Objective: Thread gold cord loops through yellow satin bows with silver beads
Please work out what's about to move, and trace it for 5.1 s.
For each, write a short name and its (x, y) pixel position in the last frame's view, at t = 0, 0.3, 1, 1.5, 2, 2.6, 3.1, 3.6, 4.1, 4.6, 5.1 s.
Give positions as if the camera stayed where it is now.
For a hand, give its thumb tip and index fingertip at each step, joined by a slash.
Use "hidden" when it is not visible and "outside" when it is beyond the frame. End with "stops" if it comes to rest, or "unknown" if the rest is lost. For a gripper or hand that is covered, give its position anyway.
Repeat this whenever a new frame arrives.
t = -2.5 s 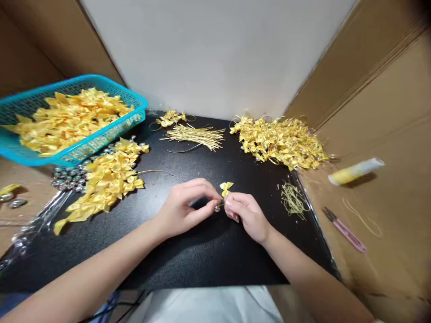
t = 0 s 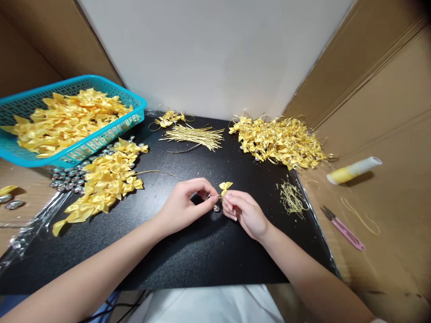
short piece of gold thread: hidden (218, 198) (219, 198) (219, 198) (221, 201) (224, 205) (229, 208) (229, 204) (229, 201) (229, 189) (230, 177)
left hand: (218, 198)/(217, 203) (216, 194)/(217, 200) (217, 198)/(218, 203) (216, 197)/(215, 204) (216, 197)/(215, 204) (218, 215)/(219, 223) (211, 233)/(214, 243) (205, 236)/(190, 245) (200, 176)/(197, 179) (223, 201)/(221, 206) (209, 189)/(204, 195)
right hand: (224, 194)/(232, 210) (224, 194)/(232, 210) (222, 197)/(231, 211) (222, 198)/(232, 211) (220, 200)/(220, 209) (233, 186)/(232, 196) (244, 178)/(242, 188) (261, 171)/(261, 179) (249, 175)/(245, 183) (223, 192)/(221, 198) (256, 168)/(253, 171)

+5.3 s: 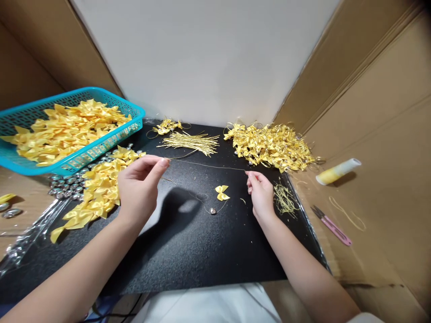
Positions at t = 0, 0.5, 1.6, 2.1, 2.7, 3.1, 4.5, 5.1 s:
short piece of gold thread: (207, 165) hidden (245, 151) hidden hidden hidden hidden hidden
left hand: (168, 162)/(168, 165) (127, 145)/(129, 146) (215, 150)/(204, 155) (256, 195)/(247, 189) (219, 176)/(216, 176) (198, 193)/(197, 189) (198, 192)/(194, 188) (196, 189)/(194, 187)
right hand: (250, 171)/(245, 174) (240, 182)/(236, 181) (290, 153)/(282, 160) (335, 162)/(330, 169) (290, 188)/(285, 183) (349, 169)/(359, 155) (421, 149)/(414, 158) outside

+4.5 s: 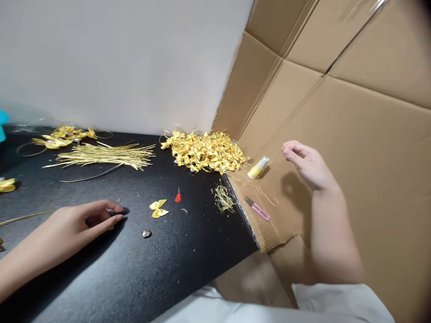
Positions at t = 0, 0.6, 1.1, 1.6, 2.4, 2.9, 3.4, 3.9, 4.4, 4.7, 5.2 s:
yellow thread spool: (259, 168) (259, 168) (259, 168) (259, 168) (259, 168) (258, 168) (230, 147) hidden (58, 159) (74, 163) (77, 159)
short piece of gold thread: hidden hidden hidden (203, 193) (221, 193) hidden hidden hidden hidden hidden hidden
right hand: (283, 150)/(284, 155) (296, 155)/(300, 160) (252, 147)/(254, 153) (238, 158)/(242, 161) (231, 195)/(233, 199) (259, 165)/(269, 158) (235, 151)/(242, 142) (145, 145)/(140, 145) (160, 152)/(156, 140) (152, 159)/(144, 160) (157, 155)/(154, 153)

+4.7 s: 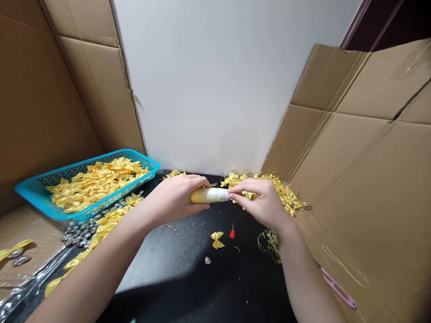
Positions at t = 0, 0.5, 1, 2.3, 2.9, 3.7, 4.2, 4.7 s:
yellow thread spool: (209, 196) (209, 194) (208, 188) (207, 193) (199, 194) (190, 189) (172, 172) (187, 176)
long strand of yellow thread: hidden hidden hidden hidden hidden hidden (247, 184) (223, 194)
left hand: (207, 205)/(207, 194) (207, 204)/(205, 193) (204, 198)/(204, 185) (209, 198)/(205, 194) (202, 190)/(203, 192) (191, 189)/(189, 187) (175, 170)/(172, 173) (189, 171)/(184, 175)
right hand: (230, 196)/(226, 196) (234, 193)/(233, 192) (229, 193)/(230, 198) (224, 193)/(224, 198) (238, 188)/(239, 193) (274, 166)/(275, 170) unknown

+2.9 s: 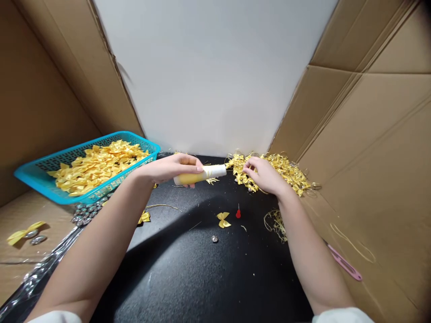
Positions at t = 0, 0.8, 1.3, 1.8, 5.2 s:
yellow thread spool: (201, 175) (190, 170) (171, 153) (187, 157) (181, 140)
long strand of yellow thread: hidden hidden (253, 165) (228, 175) hidden
left hand: (204, 171)/(205, 174) (192, 171)/(190, 169) (174, 151)/(172, 155) (189, 152)/(185, 157) (176, 139)/(177, 141)
right hand: (243, 168)/(244, 174) (285, 143)/(286, 147) unknown

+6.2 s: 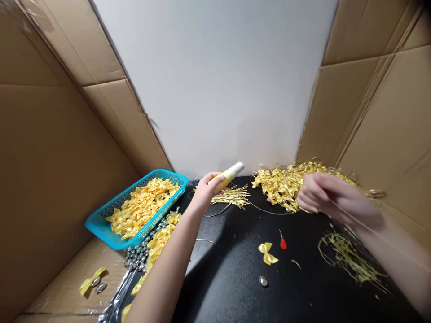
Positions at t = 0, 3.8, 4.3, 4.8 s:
yellow thread spool: (228, 176) hidden (175, 153) (174, 153)
pink thread snips: hidden outside (396, 249) (352, 211)
long strand of yellow thread: (273, 212) hidden outside (260, 315)

